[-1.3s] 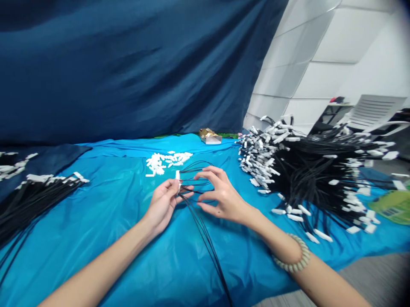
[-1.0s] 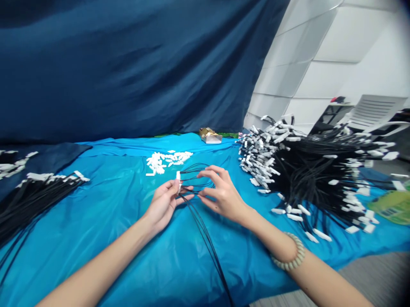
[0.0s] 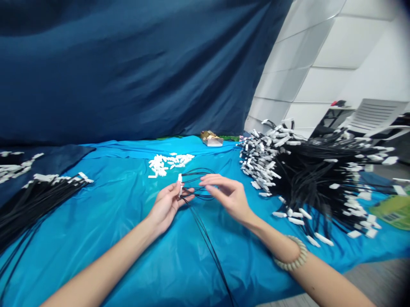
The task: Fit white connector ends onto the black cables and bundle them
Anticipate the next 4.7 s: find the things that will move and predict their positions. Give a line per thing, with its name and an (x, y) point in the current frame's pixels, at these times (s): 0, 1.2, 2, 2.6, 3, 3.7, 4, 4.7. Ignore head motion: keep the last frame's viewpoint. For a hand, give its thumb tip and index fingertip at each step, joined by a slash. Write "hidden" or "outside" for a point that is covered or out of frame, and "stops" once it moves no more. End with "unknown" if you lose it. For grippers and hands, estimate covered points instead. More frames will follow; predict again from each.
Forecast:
black cable bundle with white connectors: (195, 191) (198, 195) (199, 196) (196, 195) (195, 194) (203, 192) stops
left hand: (182, 184)/(185, 186) (190, 189)/(191, 193) (193, 189)/(194, 194) (187, 185)/(189, 188) (189, 186)/(190, 190) (187, 185)/(190, 189) (187, 186)/(189, 190) (189, 187)/(189, 193)
right hand: (208, 188)/(204, 186) (204, 192)/(202, 192) (202, 194)/(201, 196) (197, 215)/(190, 212) (197, 211)/(191, 211) (243, 159)/(238, 154) (210, 190)/(206, 190) (206, 189)/(205, 194)

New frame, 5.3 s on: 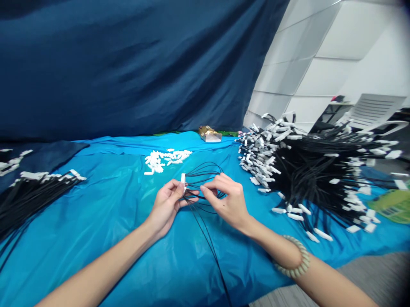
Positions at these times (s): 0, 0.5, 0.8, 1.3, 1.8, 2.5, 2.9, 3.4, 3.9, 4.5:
black cable bundle with white connectors: (199, 189) (198, 189) (197, 188) (198, 188) (191, 185) (199, 187) stops
left hand: (188, 185)/(185, 191) (187, 185)/(185, 191) (187, 185)/(186, 190) (187, 187)/(188, 191) (177, 178)/(179, 182) (181, 180)/(182, 185) (184, 182)/(186, 187) (184, 183)/(186, 188) (185, 183)/(187, 188) (186, 185)/(187, 189)
right hand: (203, 189)/(204, 194) (202, 189)/(202, 195) (202, 190)/(202, 196) (201, 190)/(201, 196) (199, 207)/(189, 206) (240, 157)/(237, 145) (205, 188)/(201, 186) (205, 189)/(201, 189) (204, 190)/(200, 189) (202, 192)/(196, 187)

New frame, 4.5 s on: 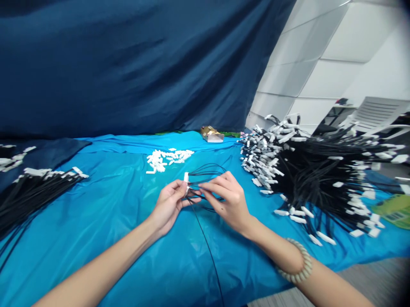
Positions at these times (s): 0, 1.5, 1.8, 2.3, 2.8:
right hand: (204, 192)/(199, 187) (207, 188)/(204, 192) stops

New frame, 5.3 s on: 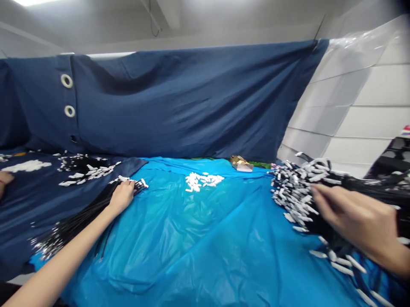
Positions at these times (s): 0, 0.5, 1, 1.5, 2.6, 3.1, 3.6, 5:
black cable bundle with white connector: (106, 205) (101, 191) (179, 182) (222, 242) (218, 254) (217, 254) (219, 258) (219, 262)
small white connector: hidden hidden hidden hidden hidden (216, 181) (208, 205) (209, 205)
left hand: (137, 189)/(138, 186) (124, 172)/(122, 172) (190, 154)/(183, 149) (209, 197)/(206, 198) (204, 206)/(206, 211) stops
right hand: (313, 196)/(313, 190) (247, 212)/(243, 209) (215, 213)/(207, 205) (213, 229)/(204, 224) (214, 185)/(217, 185) (215, 183)/(218, 183) (211, 206)/(210, 205) (210, 208)/(207, 206)

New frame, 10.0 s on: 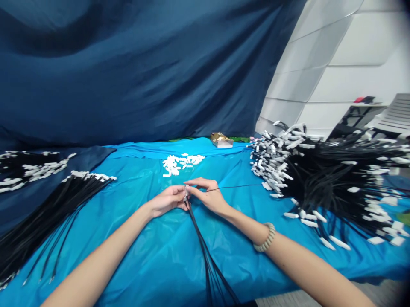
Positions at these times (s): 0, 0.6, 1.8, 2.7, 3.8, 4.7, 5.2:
black cable bundle with white connector: (202, 241) (202, 239) (203, 239) (210, 236) (209, 239) (208, 243) (208, 244)
small white connector: (186, 188) (186, 186) (188, 185) (192, 186) (194, 190) (197, 195) (197, 196)
left hand: (188, 193)/(192, 193) (187, 191)/(190, 191) (189, 191)/(189, 192) (193, 191)/(193, 196) (194, 194)/(192, 199) (197, 198)/(195, 203) (197, 198)/(193, 203)
right hand: (188, 188)/(185, 184) (190, 186)/(187, 182) (229, 155)/(222, 158) (203, 191)/(195, 188) (204, 189)/(201, 189) (203, 197)/(200, 198) (205, 196)/(199, 197)

